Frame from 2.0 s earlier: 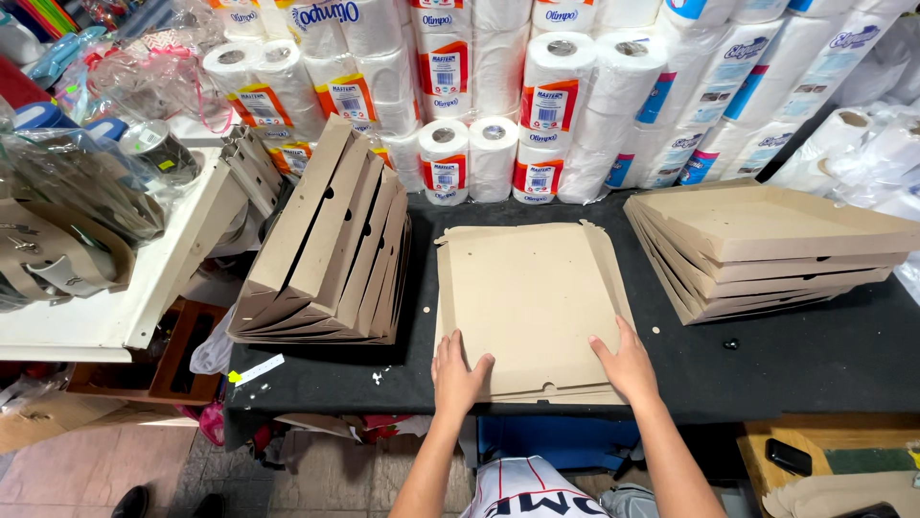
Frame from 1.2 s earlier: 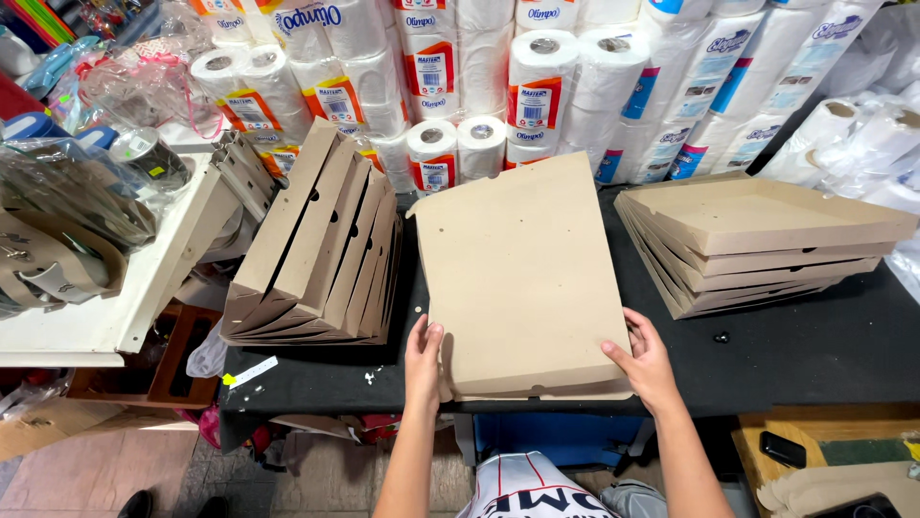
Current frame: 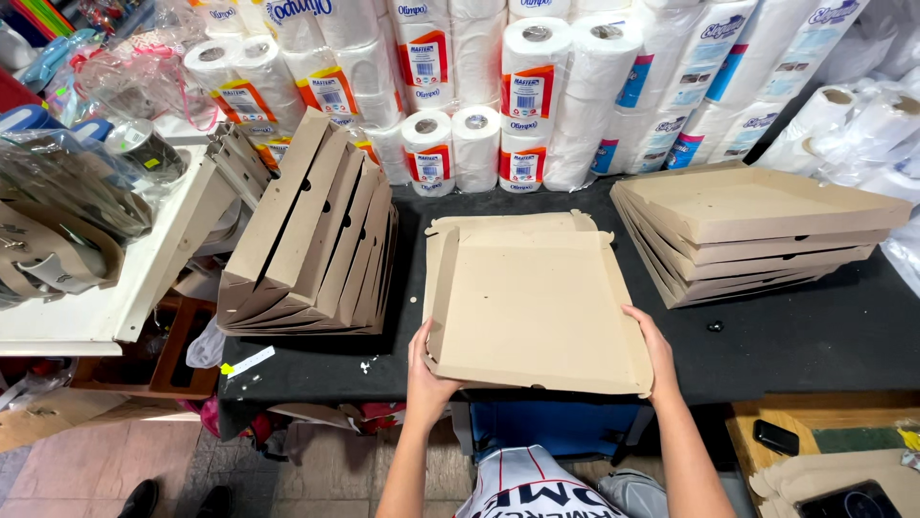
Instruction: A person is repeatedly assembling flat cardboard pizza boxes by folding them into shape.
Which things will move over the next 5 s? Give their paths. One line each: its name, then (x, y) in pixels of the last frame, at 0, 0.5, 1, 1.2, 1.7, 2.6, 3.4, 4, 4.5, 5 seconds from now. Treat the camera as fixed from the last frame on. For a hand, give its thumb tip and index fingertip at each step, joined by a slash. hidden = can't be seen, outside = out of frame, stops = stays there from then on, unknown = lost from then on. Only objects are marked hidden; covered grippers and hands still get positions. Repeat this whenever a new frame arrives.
brown cardboard pizza box: (535, 312) (523, 308) (529, 296) (527, 296) (523, 296) (536, 293) (536, 279) stops
left hand: (473, 375)/(429, 316) (484, 386)/(491, 366) (545, 369)/(541, 375) (549, 369)/(543, 373) (551, 369)/(546, 373) (475, 381)/(491, 382) (556, 387)/(555, 386) (551, 372)/(555, 375) (557, 372)/(562, 373) (561, 374)/(563, 376)
right hand: (633, 331)/(622, 310) (627, 365)/(609, 325) (620, 382)/(622, 375) (617, 368)/(619, 372) (601, 368)/(601, 358) (634, 336)/(642, 319) (561, 391)/(562, 378) (569, 385)/(571, 392) (566, 377)/(575, 387) (567, 377)/(574, 373)

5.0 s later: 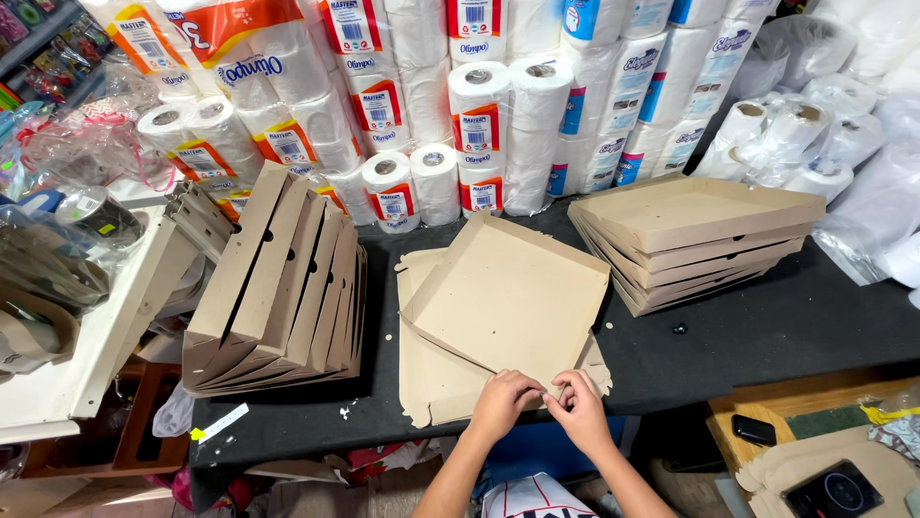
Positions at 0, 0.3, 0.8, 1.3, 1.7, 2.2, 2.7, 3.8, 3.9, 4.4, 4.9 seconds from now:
brown cardboard pizza box: (507, 302) (507, 300) (506, 301) (484, 326) (489, 325) (489, 324) (492, 321) (496, 315) (495, 313) (498, 305) (498, 300)
left hand: (539, 391)/(542, 392) (534, 393)/(545, 391) (515, 379)/(518, 380) (541, 386)/(545, 386) (546, 380)/(549, 383) (551, 383)/(554, 382) (522, 414)/(522, 398) (515, 413)/(526, 412) (525, 407)/(533, 407) (540, 390)/(538, 388) (530, 387)/(543, 383)
right hand: (546, 393)/(552, 388) (539, 393)/(539, 386) (545, 390)/(545, 377) (573, 376)/(581, 364) (580, 372)/(587, 363) (583, 366)/(591, 361) (597, 358)/(597, 356) (546, 379)/(570, 340) (541, 388)/(558, 351) (551, 393)/(556, 369) (540, 385)/(547, 366)

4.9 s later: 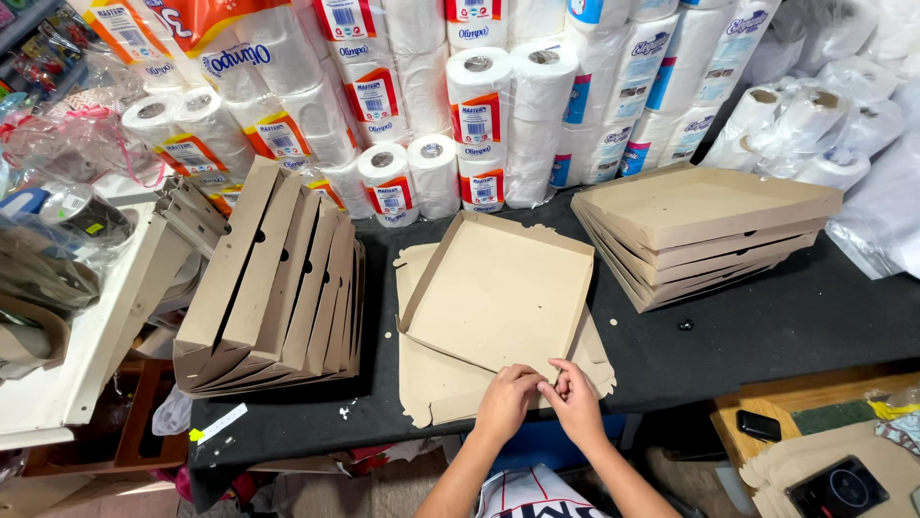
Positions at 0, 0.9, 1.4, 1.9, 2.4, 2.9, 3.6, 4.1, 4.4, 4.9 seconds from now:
brown cardboard pizza box: (499, 296) (518, 300) (506, 306) (491, 301) (490, 301) (495, 296) (492, 306) (500, 314) (519, 299) (679, 215)
left hand: (532, 385)/(545, 381) (455, 380)/(457, 381) (508, 417)/(515, 407) (529, 403)/(527, 401) (521, 389)/(517, 391) (519, 391)/(522, 390) (491, 384)/(494, 370) (430, 363)/(418, 344) (430, 367)/(437, 366) (590, 320)/(573, 282)
right hand: (542, 383)/(549, 363) (605, 348)/(601, 348) (565, 365)/(584, 333) (535, 395)/(534, 384) (531, 398)/(537, 394) (529, 394)/(535, 383) (565, 386)/(569, 371) (586, 360)/(590, 342) (631, 332)/(625, 311) (879, 250)/(856, 217)

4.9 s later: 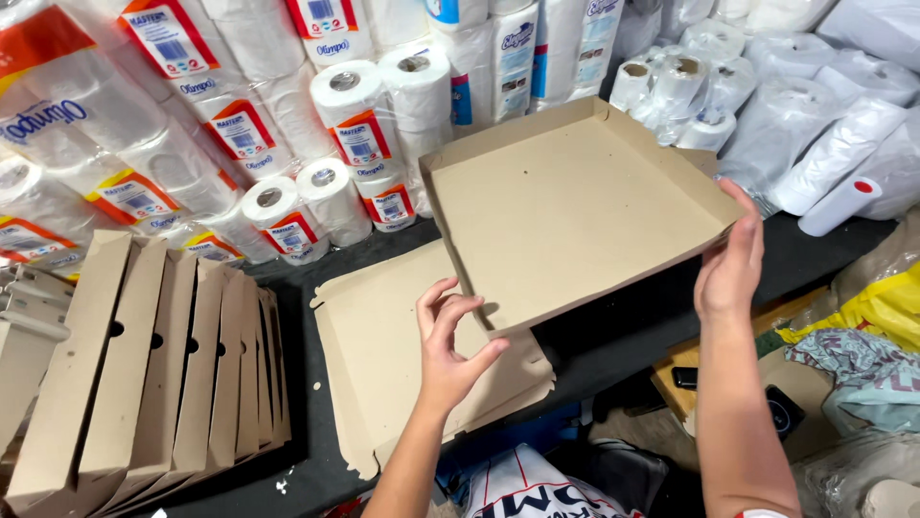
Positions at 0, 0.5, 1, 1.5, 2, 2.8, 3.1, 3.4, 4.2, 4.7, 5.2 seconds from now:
brown cardboard pizza box: (572, 213) (646, 149) (621, 159) (608, 166) (604, 170) (603, 181) stops
brown cardboard pizza box: (428, 360) (428, 360) (428, 360) (428, 360) (428, 360) (428, 360) (428, 360) (428, 360) (421, 349) (411, 342) (395, 276)
left hand: (506, 341)/(482, 304) (571, 220)/(544, 186) (570, 206)/(546, 181) (554, 202)/(545, 187) (538, 242)/(526, 201) (402, 377)/(377, 360) (385, 409)/(354, 395) (365, 406)/(354, 397) (360, 408)/(355, 397) (335, 408)/(328, 396) (336, 397)/(285, 365)
right hand: (751, 220)/(728, 186) (788, 106)/(778, 87) (731, 107)/(728, 103) (703, 135)/(702, 132) (685, 163)/(707, 142) (506, 317)/(510, 292) (489, 341)/(504, 314) (487, 336)/(500, 316) (491, 333)/(499, 316) (478, 337)/(484, 304) (499, 328)/(511, 275)

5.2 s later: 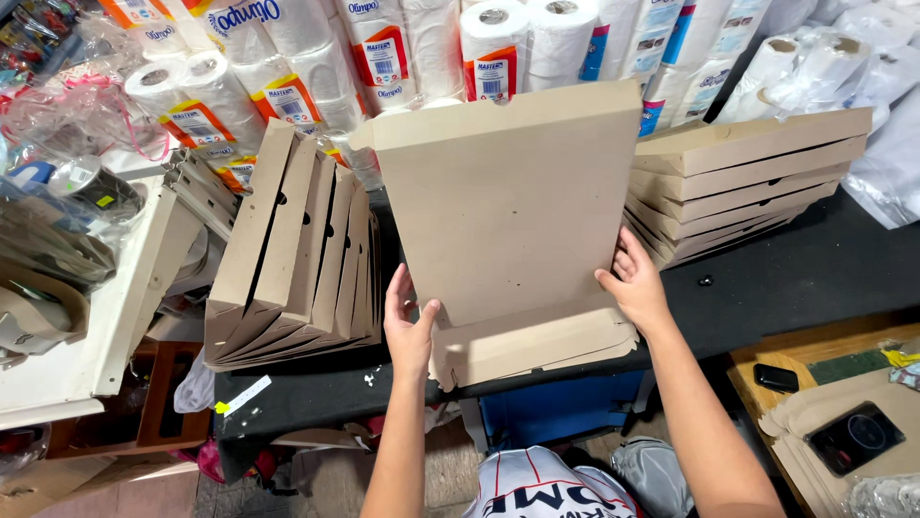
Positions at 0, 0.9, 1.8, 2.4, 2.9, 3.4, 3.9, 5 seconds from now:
brown cardboard pizza box: (506, 209) (522, 292) (524, 277) (523, 275) (526, 277) (521, 288) (520, 270) (539, 279)
left hand: (439, 304)/(399, 267) (467, 381)/(429, 331) (503, 363)/(497, 362) (510, 361)/(504, 359) (517, 374)/(516, 370) (551, 392)/(571, 395) (569, 357)/(569, 358) (505, 353)/(511, 347)
right hand: (594, 276)/(616, 228) (616, 349)/(620, 299) (619, 324)/(632, 301) (626, 321)/(629, 313) (634, 314)/(641, 309) (588, 345)/(617, 306) (583, 359)/(594, 333) (632, 340)/(630, 336)

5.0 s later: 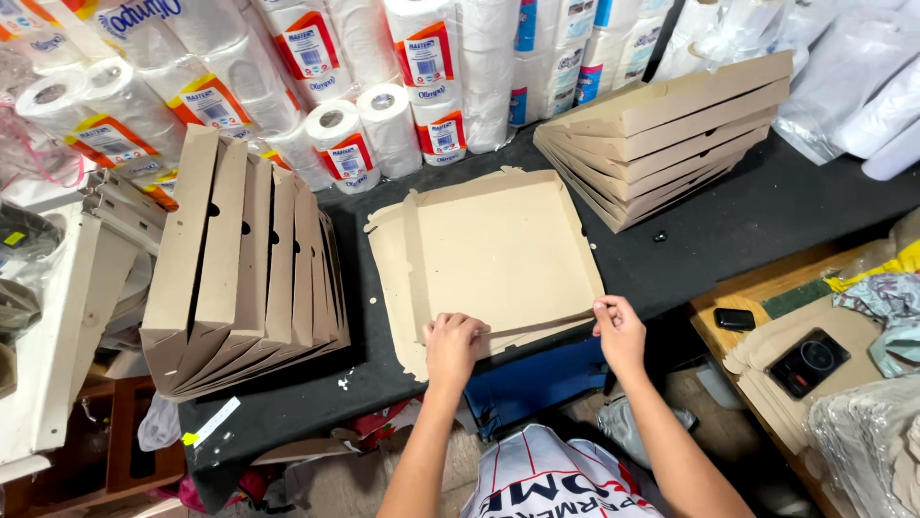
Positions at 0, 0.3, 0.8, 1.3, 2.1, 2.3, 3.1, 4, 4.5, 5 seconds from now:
brown cardboard pizza box: (502, 259) (523, 257) (555, 271) (548, 290) (484, 269) (482, 266) (481, 254) (483, 250) (496, 238) (485, 250)
left hand: (477, 337)/(483, 331) (524, 347)/(524, 342) (613, 352)/(618, 333) (617, 429)/(633, 389) (568, 333)/(569, 320) (564, 326)/(567, 315) (563, 299)/(564, 291) (556, 293)/(559, 289) (481, 352)/(485, 331) (491, 349)/(496, 347)
right hand: (599, 306)/(596, 302) (604, 316)/(620, 292) (602, 364)/(623, 329) (616, 388)/(630, 352) (575, 321)/(581, 302) (579, 308)/(581, 297) (559, 289)/(580, 288) (576, 268)/(584, 278) (597, 244)/(599, 238) (575, 234)/(587, 212)

